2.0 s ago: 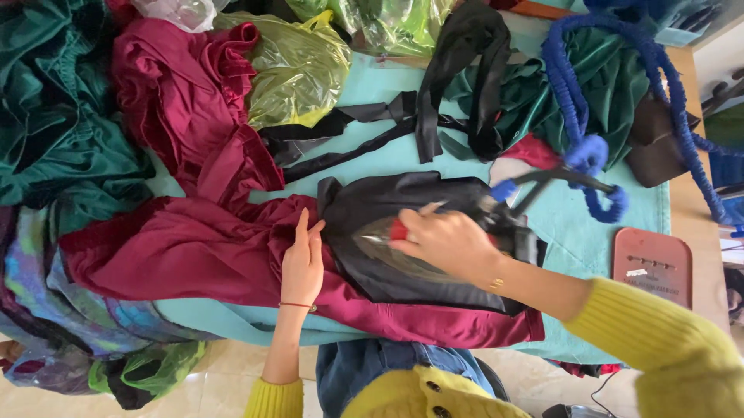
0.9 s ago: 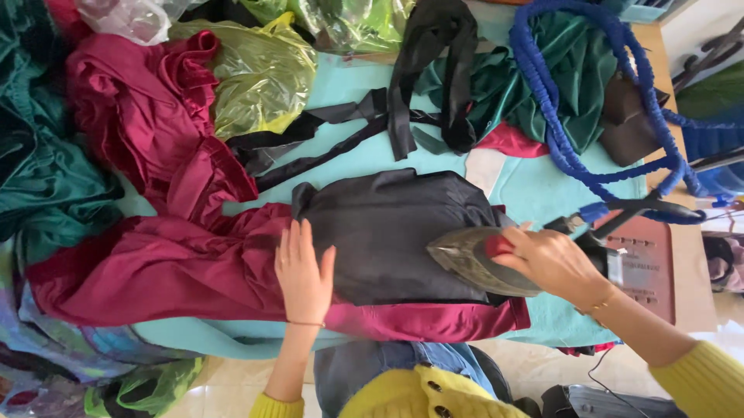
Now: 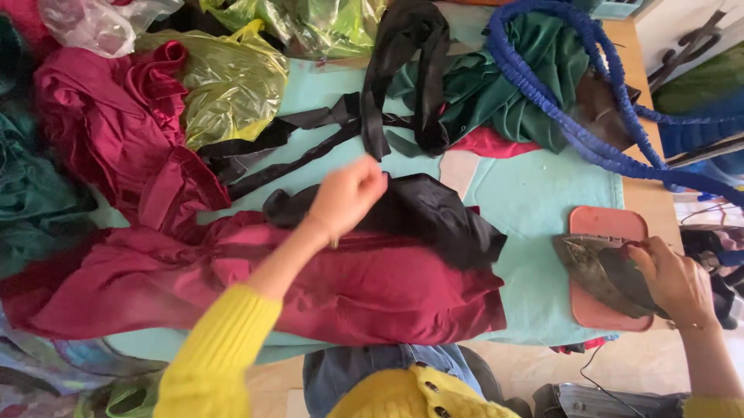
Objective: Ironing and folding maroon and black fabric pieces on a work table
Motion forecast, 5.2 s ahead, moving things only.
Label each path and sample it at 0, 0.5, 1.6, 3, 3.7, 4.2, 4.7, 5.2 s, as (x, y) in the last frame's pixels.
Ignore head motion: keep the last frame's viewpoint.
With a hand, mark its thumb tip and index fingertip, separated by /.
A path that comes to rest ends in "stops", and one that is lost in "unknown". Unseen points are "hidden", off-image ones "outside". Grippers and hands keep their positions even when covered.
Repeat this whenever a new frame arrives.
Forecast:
black pressing cloth: (407, 215) (374, 140) (374, 140) (374, 140) (374, 140) (374, 140) (370, 134) (390, 140)
maroon trousers: (262, 284) (262, 284) (246, 282) (240, 277) (243, 272) (222, 278) stops
left hand: (379, 178)/(373, 188) (381, 209)/(372, 189) (310, 257)/(288, 224) (388, 283)/(389, 247) (422, 282)/(427, 241) (422, 287)/(415, 238) (359, 193)/(349, 174) (317, 133)/(316, 139)
right hand: (633, 252)/(644, 250) (501, 240)/(510, 220) (443, 230)/(445, 227) (441, 248)/(439, 241) (438, 282)/(445, 282) (458, 254)/(460, 250) (402, 141)/(412, 123) (470, 129)/(477, 125)

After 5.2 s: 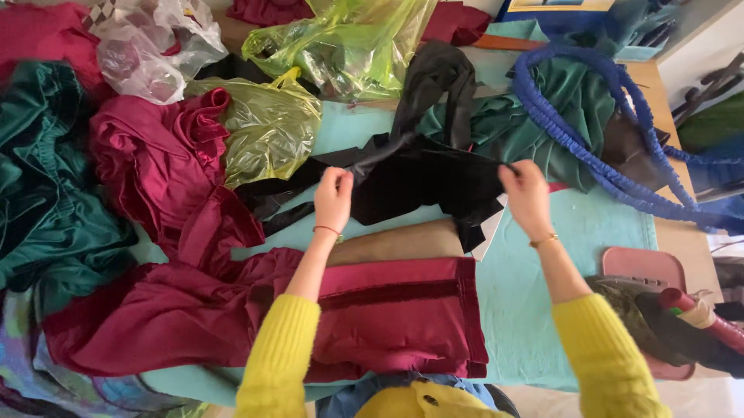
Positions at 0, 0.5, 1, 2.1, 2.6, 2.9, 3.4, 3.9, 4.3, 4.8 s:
steam iron with red handle: (668, 325) (668, 325) (668, 325) (672, 332) (609, 343) (464, 318) (481, 320) (427, 315) (484, 321) (432, 320)
black pressing cloth: (421, 180) (413, 215) (404, 217) (412, 279) (413, 284) stops
left hand: (350, 173)/(348, 178) (384, 188)/(392, 182) (336, 187)/(337, 200) (409, 356)/(407, 314) (420, 375)/(417, 365) (357, 317)/(349, 301) (343, 308)/(339, 295) (336, 293)/(332, 279) stops
right hand: (501, 171)/(508, 167) (407, 241)/(404, 205) (489, 240)/(495, 224) (663, 313)/(698, 276) (594, 326)/(600, 288) (431, 310)/(450, 293) (457, 309)/(481, 295) (394, 306)/(411, 280) (464, 310)/(481, 290) (404, 309)/(424, 288)

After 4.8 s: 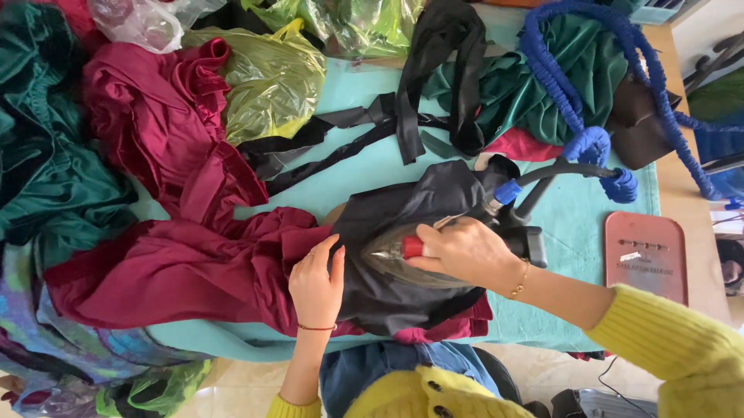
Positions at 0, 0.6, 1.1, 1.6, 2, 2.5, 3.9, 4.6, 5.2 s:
steam iron with red handle: (444, 258) (528, 264) (655, 285) (669, 279) stops
black pressing cloth: (416, 246) (416, 246) (416, 246) (416, 246) (459, 228) (494, 112) stops
maroon trousers: (253, 274) (253, 274) (253, 274) (253, 274) (253, 274) (253, 274) (377, 257) (388, 215) (366, 244)
left hand: (343, 250)/(338, 238) (347, 242)/(339, 230) (410, 275)/(410, 245) (344, 240)/(336, 238) (443, 281)/(446, 285) (335, 238)/(325, 221) (282, 190)/(272, 182) (362, 245)/(359, 212) (259, 292)/(260, 282)
right hand: (410, 261)/(431, 240) (508, 264)/(520, 244) (651, 260)/(672, 257) (633, 248)/(646, 223) (442, 274)/(436, 241) (498, 144)/(536, 83) (671, 247)/(665, 248) (613, 210)/(607, 212) (551, 308)/(539, 298)

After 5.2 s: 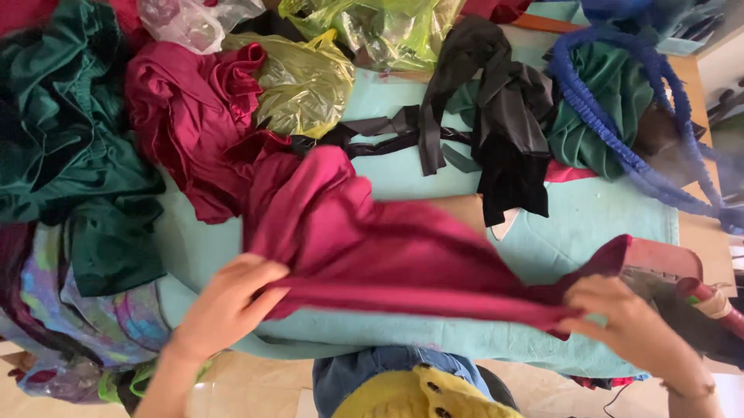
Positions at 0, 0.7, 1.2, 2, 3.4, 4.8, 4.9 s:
maroon trousers: (389, 250) (374, 277) (375, 273) (374, 269) (396, 258) (326, 126) (328, 129)
left hand: (284, 288)/(285, 278) (377, 201)/(368, 197) (396, 250)/(391, 213) (353, 239)/(341, 228) unknown
right hand: (569, 329)/(556, 318) (543, 273)/(549, 278) (486, 291)/(487, 258) (558, 313)/(582, 290) (437, 225)/(429, 198) (419, 153)/(407, 144) (452, 152)/(437, 145)

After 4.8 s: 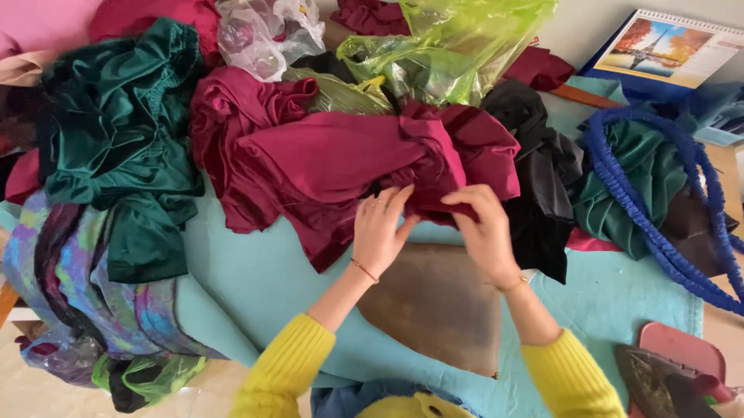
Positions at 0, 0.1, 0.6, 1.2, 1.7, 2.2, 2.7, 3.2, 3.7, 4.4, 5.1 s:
maroon trousers: (372, 168) (373, 171) (383, 183) (383, 187) (372, 183) (379, 183) (411, 208) (427, 245) (437, 263) (431, 269) (420, 265)
brown pressing pad: (436, 304) (436, 304) (436, 304) (436, 304) (427, 328) (557, 338) (566, 289) hidden hidden hidden hidden
left hand: (412, 219)/(412, 191) (407, 216)/(408, 209) (425, 232)/(414, 222) (404, 222)/(379, 239) (407, 222)/(411, 217) (431, 221)/(432, 210) (515, 312)/(531, 302) outside (375, 231)/(361, 224) (366, 212)/(357, 222) (374, 216)/(366, 218)
right hand: (455, 208)/(445, 197) (487, 213)/(475, 204) (494, 239)/(486, 230) (491, 272)/(514, 245) (473, 333)/(481, 305) (600, 391)/(619, 368) (549, 314)/(548, 304) (549, 302)/(543, 293) (546, 303)/(531, 294) (571, 296)/(540, 292) (557, 241)/(560, 245)

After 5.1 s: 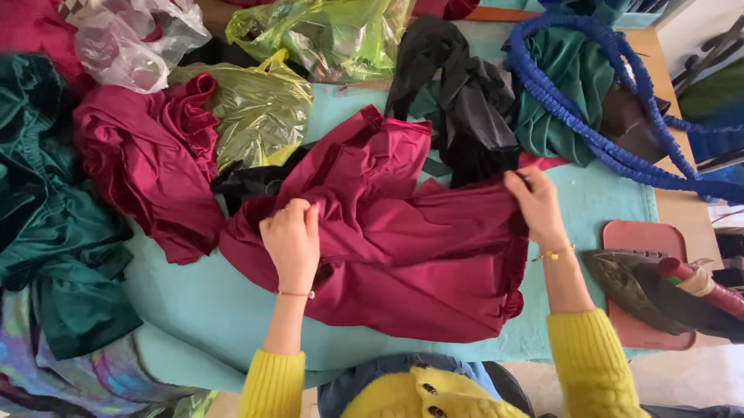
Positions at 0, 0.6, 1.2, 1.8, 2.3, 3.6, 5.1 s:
left hand: (316, 208)/(309, 212) (409, 297)/(394, 282) (318, 253)/(299, 234) (439, 305)/(433, 275) (434, 281)/(415, 249) (341, 254)/(322, 258) (449, 284)/(427, 243)
right hand: (505, 175)/(510, 178) (396, 214)/(402, 190) (511, 234)/(525, 214) (520, 265)/(530, 251) (443, 280)/(443, 252) (391, 206)/(378, 190) (473, 263)/(470, 233)

